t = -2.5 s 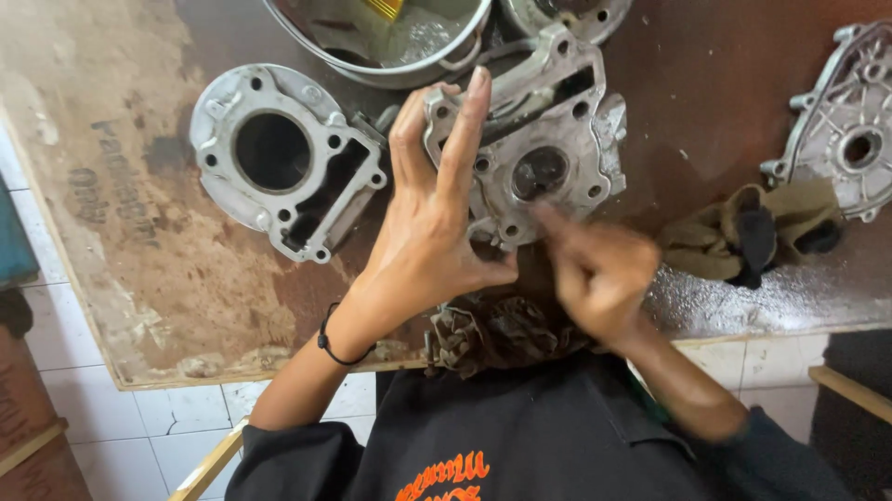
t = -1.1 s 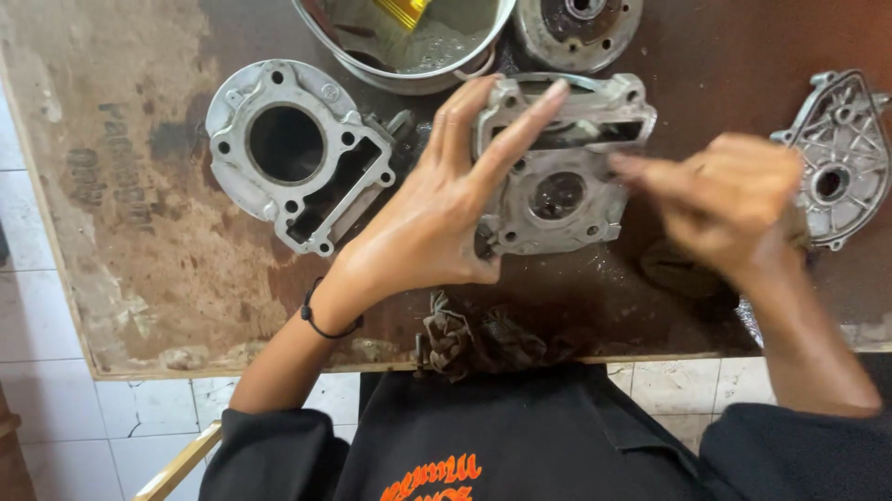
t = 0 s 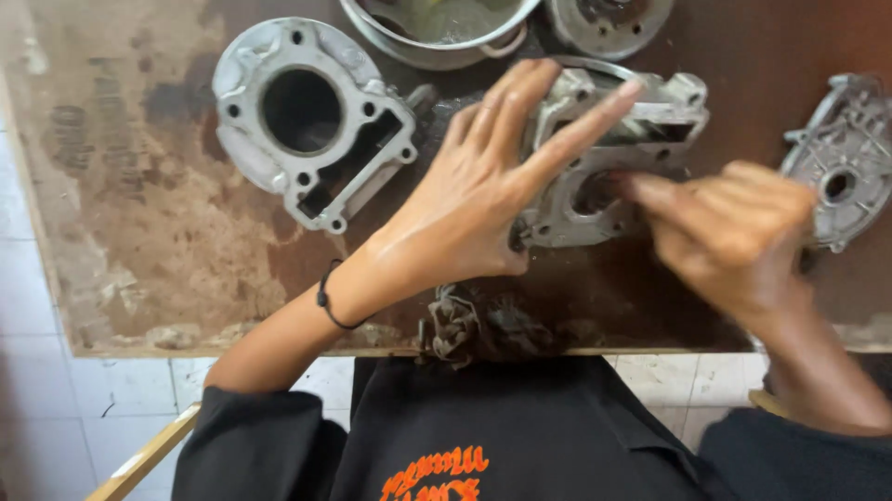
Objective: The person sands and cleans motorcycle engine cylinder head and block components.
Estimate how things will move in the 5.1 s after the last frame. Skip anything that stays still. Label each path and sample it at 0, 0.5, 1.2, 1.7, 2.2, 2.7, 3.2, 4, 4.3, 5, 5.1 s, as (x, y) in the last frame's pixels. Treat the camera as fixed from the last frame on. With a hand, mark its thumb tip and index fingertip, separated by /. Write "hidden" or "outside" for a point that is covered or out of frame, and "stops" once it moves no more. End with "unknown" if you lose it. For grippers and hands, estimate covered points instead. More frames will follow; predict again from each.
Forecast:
aluminium cylinder head: (606, 156) (607, 163) (608, 158) (609, 157) (609, 164) (609, 159) (588, 155) stops
folded red and grey sandpaper: (617, 185) (613, 190) (605, 199) (641, 200) (582, 231) (632, 193) (643, 197) (602, 190) (538, 195) (617, 183) (616, 185)
left hand: (522, 258)/(613, 100) (516, 253)/(611, 114) (541, 269)/(612, 109) (544, 274)/(610, 118) (536, 268)/(616, 120) (536, 272)/(611, 112) (525, 266)/(578, 94) (532, 250)/(485, 157) (523, 256)/(474, 174) (575, 238)/(610, 199) (571, 242)/(601, 207)
right hand: (646, 201)/(632, 199) (633, 214)/(614, 206) (630, 212)/(624, 189) (653, 215)/(632, 193) (600, 240)/(601, 217) (648, 209)/(652, 188) (655, 236)/(641, 203) (603, 227)/(594, 196) (557, 228)/(507, 214) (616, 178)/(667, 150) (658, 181)/(702, 152)

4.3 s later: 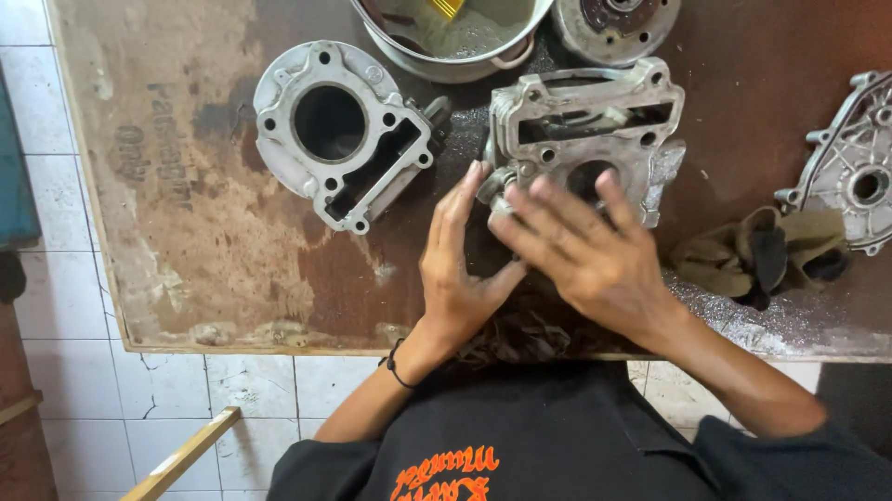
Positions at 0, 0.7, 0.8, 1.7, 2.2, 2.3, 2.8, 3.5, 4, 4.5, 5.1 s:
aluminium cylinder head: (585, 146) (582, 147) (579, 148) (589, 159) (587, 158) (586, 162) (588, 157) (582, 167) (579, 164) (581, 148) (558, 247)
folded red and grey sandpaper: (541, 195) (612, 178) (612, 180) (581, 185) (575, 188) (543, 243) (548, 242) (612, 166) (597, 183) (565, 202) (519, 314)
left hand: (526, 254)/(474, 172) (574, 234)/(603, 192) (571, 238)/(596, 201) (577, 255)/(534, 149) (567, 246)/(488, 122) (562, 235)/(485, 127) (531, 215)/(482, 125) (558, 243)/(493, 118) (555, 243)/(490, 120) (541, 230)/(485, 131) (518, 290)/(471, 236)
right hand: (562, 227)/(509, 212) (611, 174)/(657, 144) (654, 176)/(697, 147) (597, 237)/(610, 173) (589, 233)/(577, 220) (596, 243)/(574, 243) (603, 248)/(581, 238) (649, 201)/(639, 177) (628, 221)/(627, 203) (606, 226)/(600, 225) (581, 322)/(588, 323)

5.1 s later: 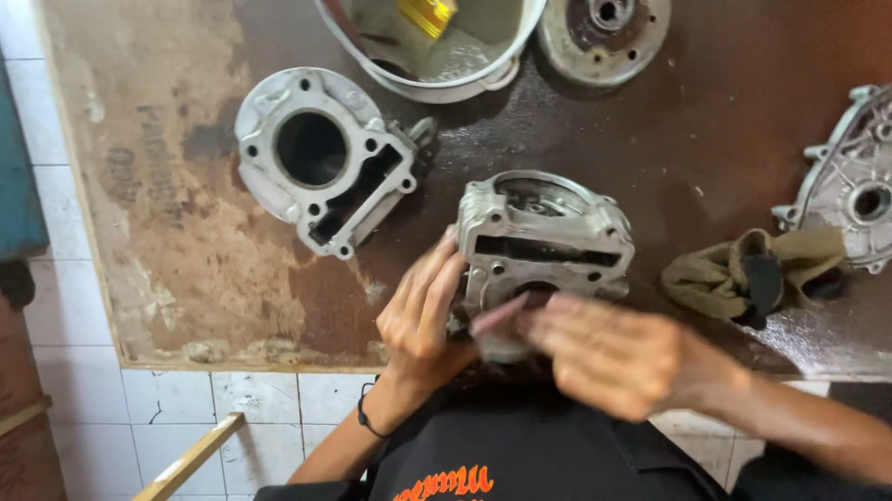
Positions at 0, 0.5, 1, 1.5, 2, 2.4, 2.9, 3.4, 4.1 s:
aluminium cylinder head: (541, 262) (546, 258) (541, 253) (540, 255) (526, 256) (533, 267) (526, 269) (526, 271) (520, 274)
folded red and grey sandpaper: (505, 326) (547, 301) (535, 332) (534, 341) (542, 312) (563, 248) (543, 282) (510, 371) (537, 296)
left hand: (503, 303)/(455, 250) (485, 325)/(455, 261) (491, 318)/(452, 255) (491, 318)/(454, 248) (514, 350)/(449, 264) (513, 345)/(456, 269) (507, 349)/(455, 269) (498, 354)/(449, 271) (503, 360)/(445, 271)
right hand: (566, 334)/(573, 335) (585, 332)/(600, 342) (546, 363)/(556, 362) (576, 355)/(590, 362) (586, 340)/(589, 341) (626, 358)/(598, 324) (599, 333)/(560, 328) (582, 375)/(542, 372) (605, 275)/(564, 260)

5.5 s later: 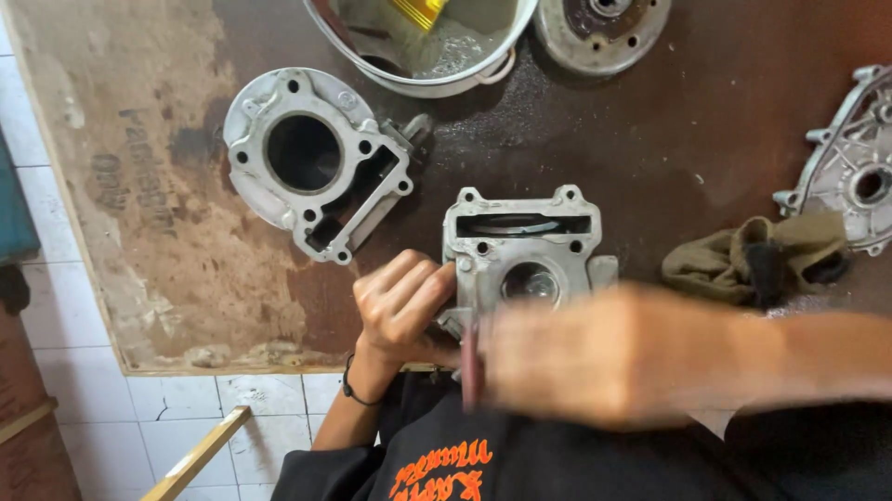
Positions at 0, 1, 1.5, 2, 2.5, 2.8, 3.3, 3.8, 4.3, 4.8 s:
aluminium cylinder head: (524, 267) (525, 273) (521, 274) (526, 284) (527, 278) (520, 283) (530, 277) (507, 281) stops
folded red and grey sandpaper: (472, 362) (566, 255) (593, 249) (591, 283) (578, 213) (541, 210) (510, 179) (608, 212) (596, 348) (596, 348)
left hand: (492, 336)/(450, 268) (503, 358)/(449, 273) (497, 360)/(444, 270) (496, 367)/(448, 272) (499, 360)/(446, 267) (494, 347)/(440, 269) (498, 357)/(444, 268) (442, 483)/(423, 239) (547, 383)/(544, 366) (524, 399)/(514, 338)
right hand: (528, 334)/(500, 327) (623, 321)/(573, 300) (604, 292)/(589, 280) (621, 336)/(606, 323) (612, 275)/(584, 258) (615, 238)/(564, 231) (594, 225)/(555, 220) (617, 240)/(650, 214) (619, 306)/(583, 277) (634, 315)/(591, 297)

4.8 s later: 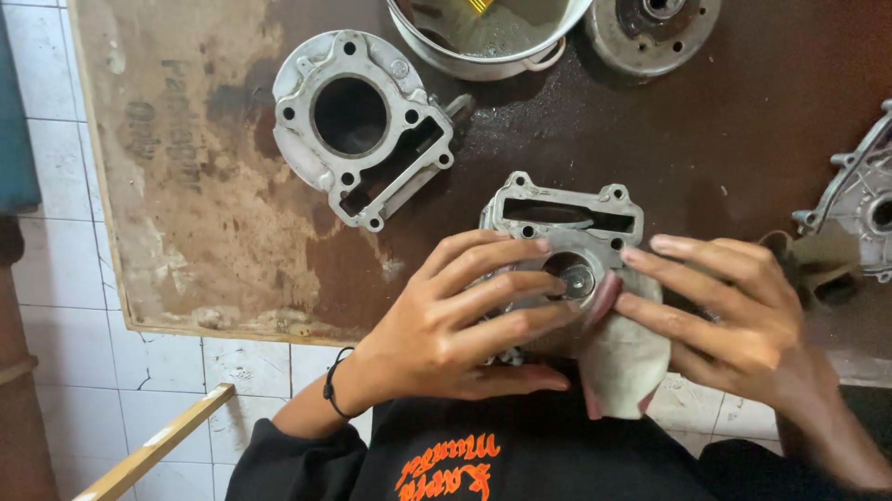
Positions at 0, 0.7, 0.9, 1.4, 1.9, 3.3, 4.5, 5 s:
aluminium cylinder head: (563, 259) (563, 259) (563, 259) (573, 262) (577, 259) (581, 269) (565, 266) (567, 265)
folded red and grey sandpaper: (620, 348) (595, 285) (579, 300) (598, 261) (632, 298) (504, 359) (526, 283) (530, 289)
left hand: (563, 376)/(563, 312) (607, 380)/(627, 331) (550, 402)/(569, 274) (549, 346)/(541, 206) (555, 339)/(532, 210) (544, 320)/(534, 226) (535, 351)/(523, 243) (533, 358)/(526, 243)
right hand: (659, 321)/(622, 297) (615, 383)/(618, 277) (610, 379)/(584, 305) (654, 315)/(618, 274) (666, 301)/(634, 278) (585, 338)/(547, 310) (575, 321)/(506, 298) (567, 334)/(510, 303)

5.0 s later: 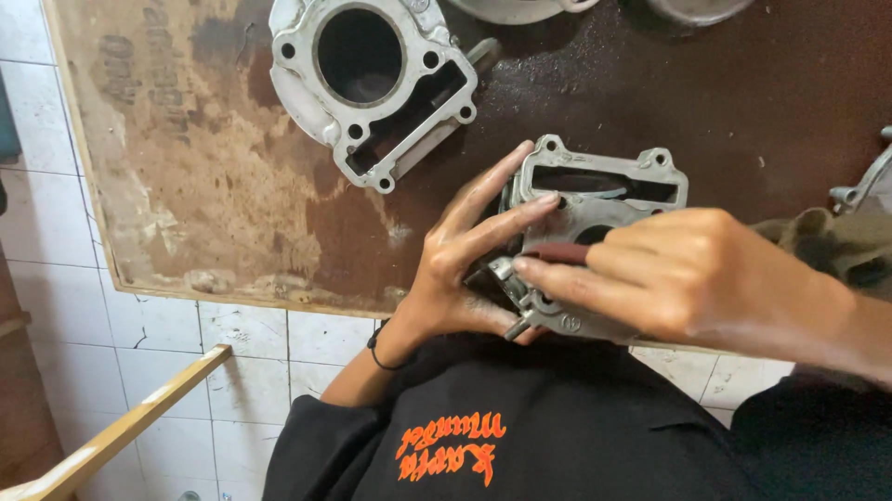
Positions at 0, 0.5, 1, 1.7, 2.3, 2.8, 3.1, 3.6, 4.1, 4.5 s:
folded red and grey sandpaper: (546, 259) (604, 272) (691, 258) (653, 311) (703, 238) (688, 240) (690, 205) (661, 221) (639, 234) (628, 256)
left hand: (545, 333)/(543, 207) (545, 326)/(544, 206) (569, 314)/(578, 243) (566, 310)/(571, 219) (581, 305)/(575, 207) (564, 278)/(559, 217) (554, 280)/(548, 224) (551, 285)/(553, 231) (536, 276)/(545, 231) (539, 273)/(546, 234)
right hand: (585, 308)/(524, 274) (651, 325)/(581, 312) (681, 302)/(639, 288) (651, 328)/(623, 305) (695, 269)/(681, 263) (688, 280)/(655, 267) (698, 251)/(662, 213) (667, 267)/(627, 236) (646, 286)/(613, 254) (637, 294)/(608, 257)

